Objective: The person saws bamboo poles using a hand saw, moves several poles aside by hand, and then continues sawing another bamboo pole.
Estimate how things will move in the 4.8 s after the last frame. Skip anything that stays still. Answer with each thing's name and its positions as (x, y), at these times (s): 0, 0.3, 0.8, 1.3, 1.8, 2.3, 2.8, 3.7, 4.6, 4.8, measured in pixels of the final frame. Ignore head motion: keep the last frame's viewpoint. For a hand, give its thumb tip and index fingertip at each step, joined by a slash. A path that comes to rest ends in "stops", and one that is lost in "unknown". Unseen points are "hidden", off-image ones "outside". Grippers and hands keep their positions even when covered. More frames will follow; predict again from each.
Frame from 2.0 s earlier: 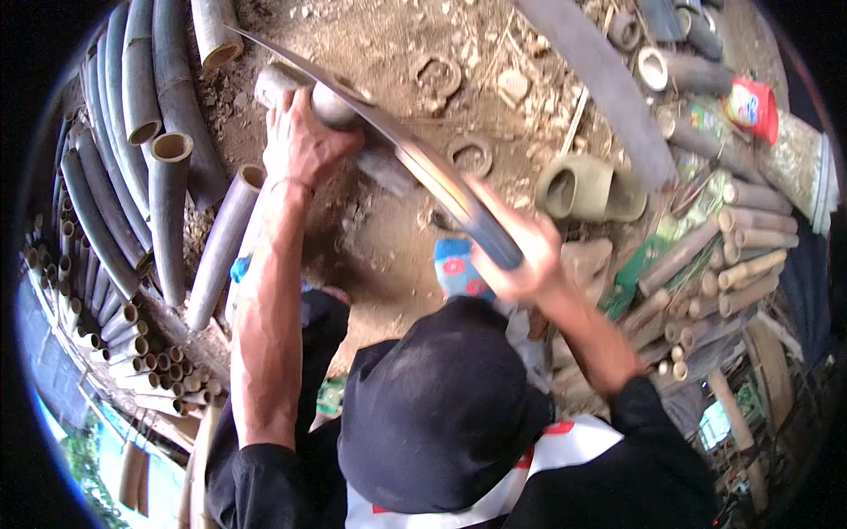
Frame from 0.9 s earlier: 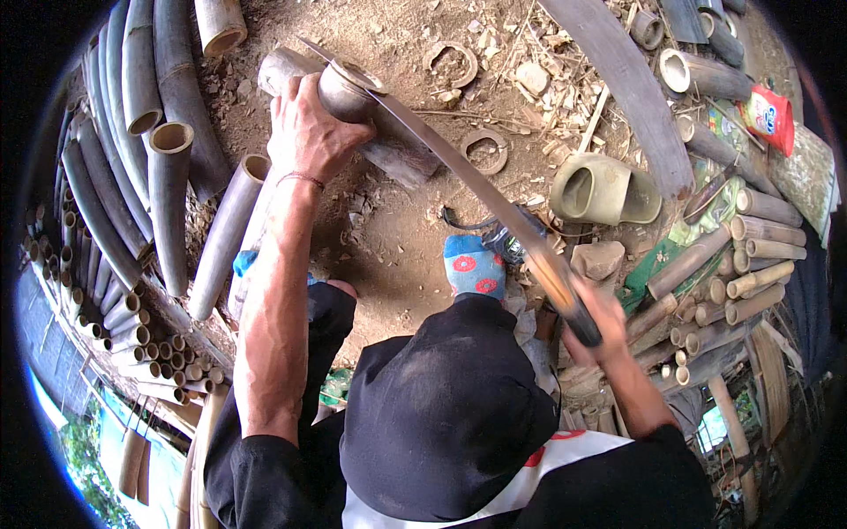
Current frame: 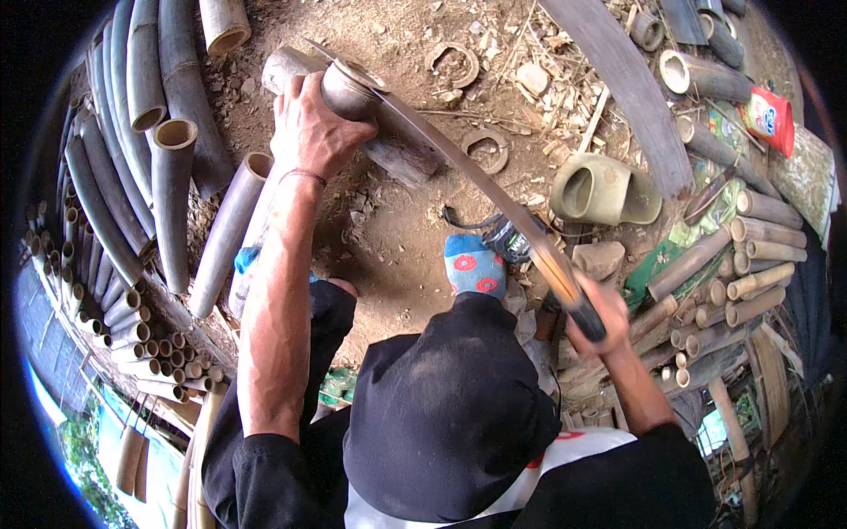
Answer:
hand saw: (463, 165) (439, 143) (473, 173) (397, 61) (468, 2) outside outside outside outside outside
dark bamboo pole with knots: (291, 172) (290, 169) (289, 169) (293, 167) (291, 191) (287, 188) (181, 286) (268, 251) (298, 186) (298, 186)
grey-brown bamboo pole: (629, 82) (629, 82) (629, 82) (629, 82) (629, 82) (621, 86) (557, 71) (231, 287) (288, 175) (274, 178)
left hand: (365, 127)/(327, 75) (369, 121)/(332, 74) (368, 116)/(331, 67) (376, 115)/(335, 64) (295, 208)/(270, 129) (313, 201)/(275, 149) (155, 315)/(160, 287) (212, 296)/(232, 278) (214, 293)/(228, 282) (211, 299)/(219, 294)
right hand: (574, 309)/(576, 266) (543, 277)/(544, 219) (560, 286)/(564, 240) (498, 176)/(504, 116) (521, 118)/(524, 61) (629, 149)/(663, 109) (579, 235)/(606, 157) (331, 181)/(225, 203) (543, 116)/(520, 56) (543, 121)/(569, 54)

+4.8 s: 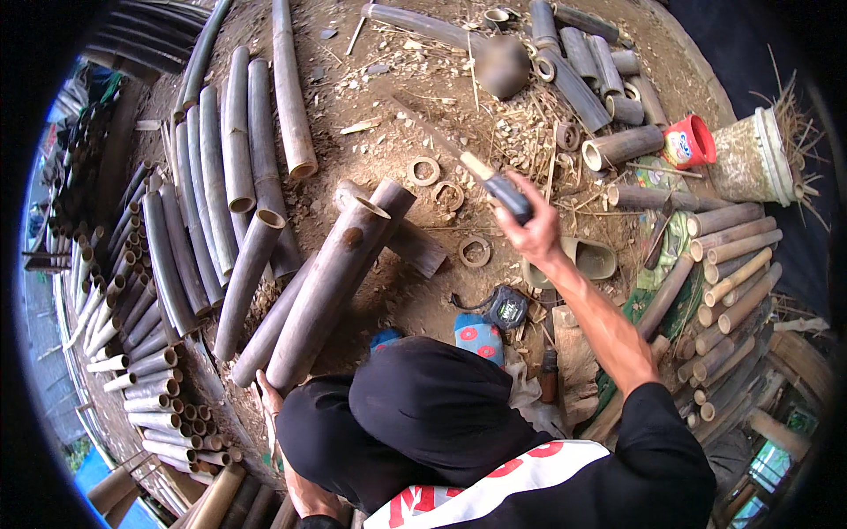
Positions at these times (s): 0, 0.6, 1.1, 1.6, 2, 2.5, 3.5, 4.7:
hand saw: (457, 152) (495, 292) (429, 166) (536, 230) (557, 181) (555, 186) (495, 303) (448, 231)
dark bamboo pole with knots: (347, 278) (347, 278) (347, 278) (347, 278) (347, 278) (361, 267) (374, 282) (381, 273)
grey-brown bamboo pole: (322, 291) (319, 292) (343, 270) (285, 290) (285, 294) stops
left hand: (258, 372)/(262, 376) (262, 369)/(273, 375) (303, 340)/(272, 322) (268, 334)/(251, 305) (340, 268)/(320, 232) (413, 230)/(382, 198) (426, 221)/(402, 225) (430, 248)/(408, 222)
right hand: (501, 217)/(507, 173) (581, 366)/(576, 331) (523, 269)/(522, 221) (599, 331)/(605, 290) (608, 329)/(629, 267) (627, 310)/(638, 256) (561, 388)/(559, 347) (522, 327)/(519, 288)

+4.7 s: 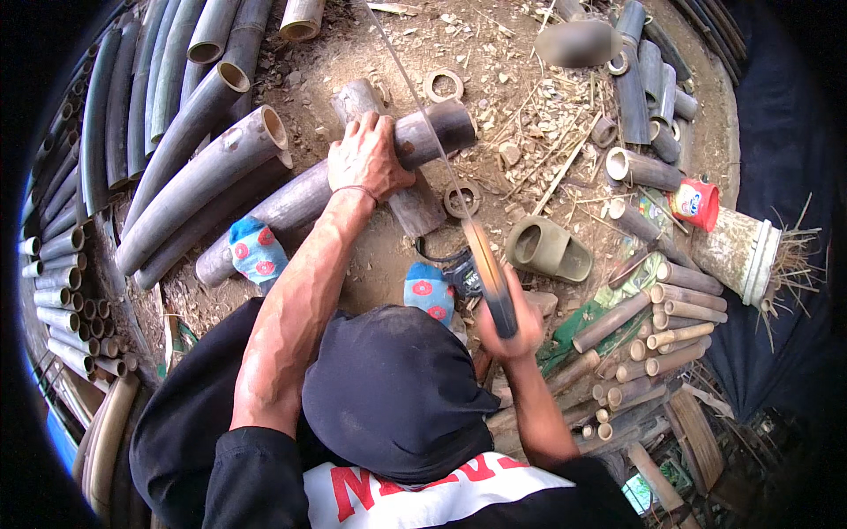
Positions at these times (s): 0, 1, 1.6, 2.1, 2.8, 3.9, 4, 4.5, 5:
hand saw: (447, 165) (444, 156) (481, 276) (491, 290) (443, 158) (487, 266) (486, 266) (465, 214) (444, 158)
dark bamboo pole with knots: (331, 183) (330, 179) (315, 180) (322, 186) (324, 181) (339, 186) (341, 184) (335, 179) (349, 175)
left hand: (403, 172)/(388, 132) (400, 168)/(386, 128) (388, 169)/(372, 127) (393, 171)/(380, 121) (400, 171)/(389, 123) (443, 146)/(442, 137) (445, 146)/(443, 137) (450, 144)/(450, 135) (453, 143)/(452, 132)
right hand: (488, 306)/(504, 264) (473, 255)/(493, 199) (523, 392)/(535, 350) (532, 406)/(543, 366) (489, 282)/(506, 231) (510, 393)/(524, 353) (512, 397)/(526, 358) (494, 338)/(512, 288) (466, 284)/(484, 231)

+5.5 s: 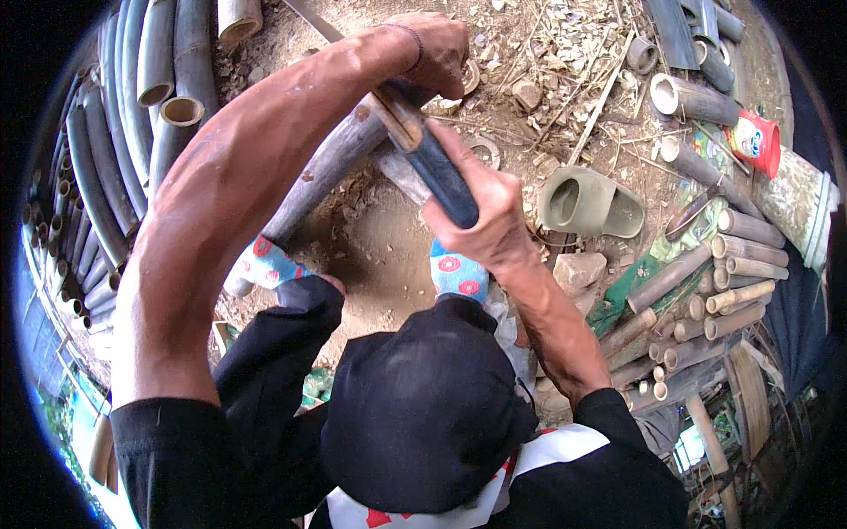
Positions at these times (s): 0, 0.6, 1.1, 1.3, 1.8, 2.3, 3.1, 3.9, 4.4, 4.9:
hand saw: (377, 99) (482, 227) (488, 234) (399, 109) (423, 126) (503, 42) outside stops
dark bamboo pole with knots: (331, 161) (324, 165) (324, 164) (334, 158) (329, 161) (303, 202) (279, 219) (227, 274) (168, 324) (168, 324)
dark grey bamboo pole: (168, 145) (168, 145) (168, 145) (168, 145) (168, 145) (168, 145) (168, 145) (166, 213) (154, 248) (133, 259)
short bamboo offcut: hidden hidden hidden hidden (423, 79) outside hidden hidden hidden hidden
left hand: (442, 87)/(438, 72) (427, 91)/(425, 80) (425, 92)/(423, 78) (436, 85)/(433, 71) (437, 84)/(431, 72) outside (269, 194)/(293, 184) (239, 256)/(271, 265) (206, 281)/(239, 266) unknown
right hand: (480, 255)/(487, 188) (529, 343)/(544, 295) (545, 349)/(554, 305) (471, 229)/(479, 164) (501, 245)/(503, 190) (547, 160)/(555, 114) (561, 107)/(579, 13) (195, 150)/(180, 111) (252, 200)/(220, 176) (236, 513)/(216, 479)

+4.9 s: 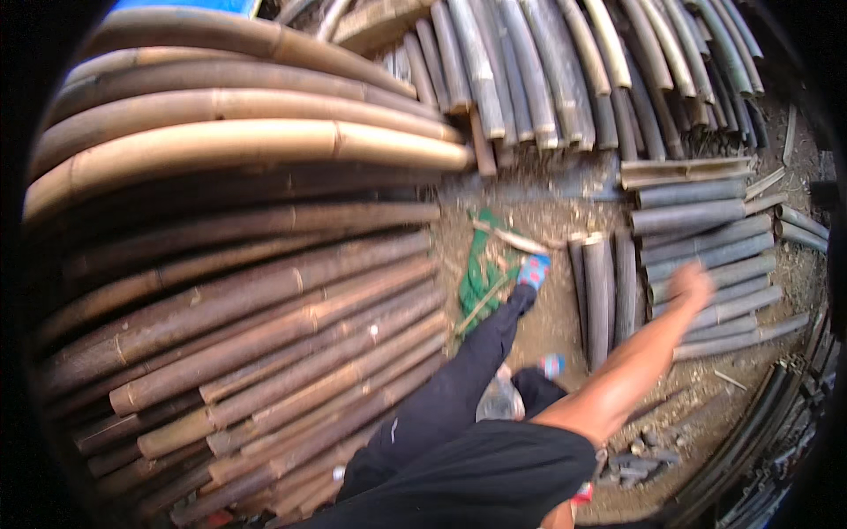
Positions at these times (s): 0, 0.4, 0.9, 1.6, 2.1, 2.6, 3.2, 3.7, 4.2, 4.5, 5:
left hand: (702, 283)/(697, 279) (689, 173)/(678, 180) (378, 344)/(360, 343) (389, 292)/(389, 300) (436, 205)/(434, 216) (595, 29)/(583, 37) unknown
right hand: (549, 415)/(561, 402) (543, 390)/(557, 377) (571, 374)/(577, 373) (600, 347)/(603, 350) (619, 389)/(624, 386) (710, 323)/(708, 323) unknown

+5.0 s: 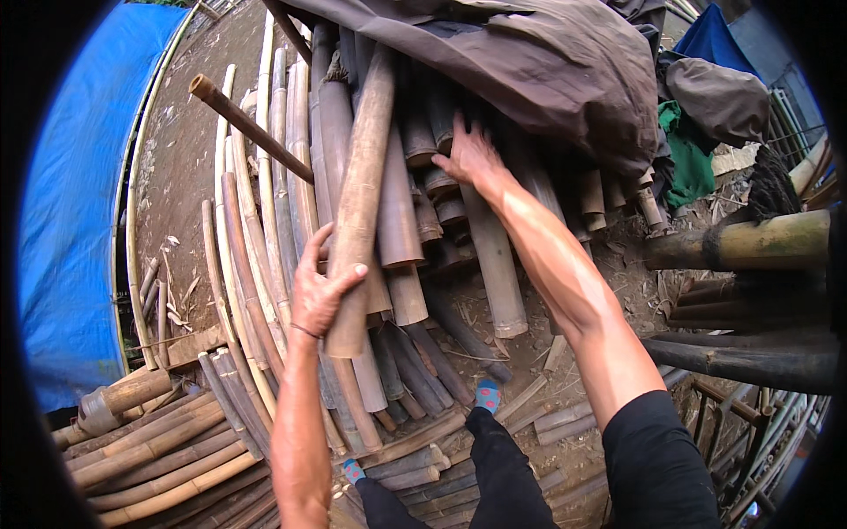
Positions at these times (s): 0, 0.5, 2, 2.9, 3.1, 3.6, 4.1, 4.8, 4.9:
tan bamboo pole: (360, 198) (374, 211) (327, 437) (334, 457) (335, 457) (346, 453) (350, 446) (350, 457) (345, 457)
thick grey bamboo pole: hidden hidden (448, 133) (434, 181) (466, 153) (449, 117) (473, 115) (509, 119) (509, 119)
left hand: (366, 269)/(331, 227) (393, 271)/(356, 226) (384, 520)/(351, 487) outside/(367, 504) outside/(365, 503) outside/(373, 503) outside/(369, 498) outside/(372, 506) outside/(370, 506)
right hand: (437, 160)/(460, 112) (444, 167)/(471, 152) (459, 177)/(444, 130) (545, 301)/(502, 267) (541, 216)/(530, 215) (460, 210)/(436, 188) (524, 166)/(531, 166) (481, 212)/(483, 194) (463, 196)/(466, 176)

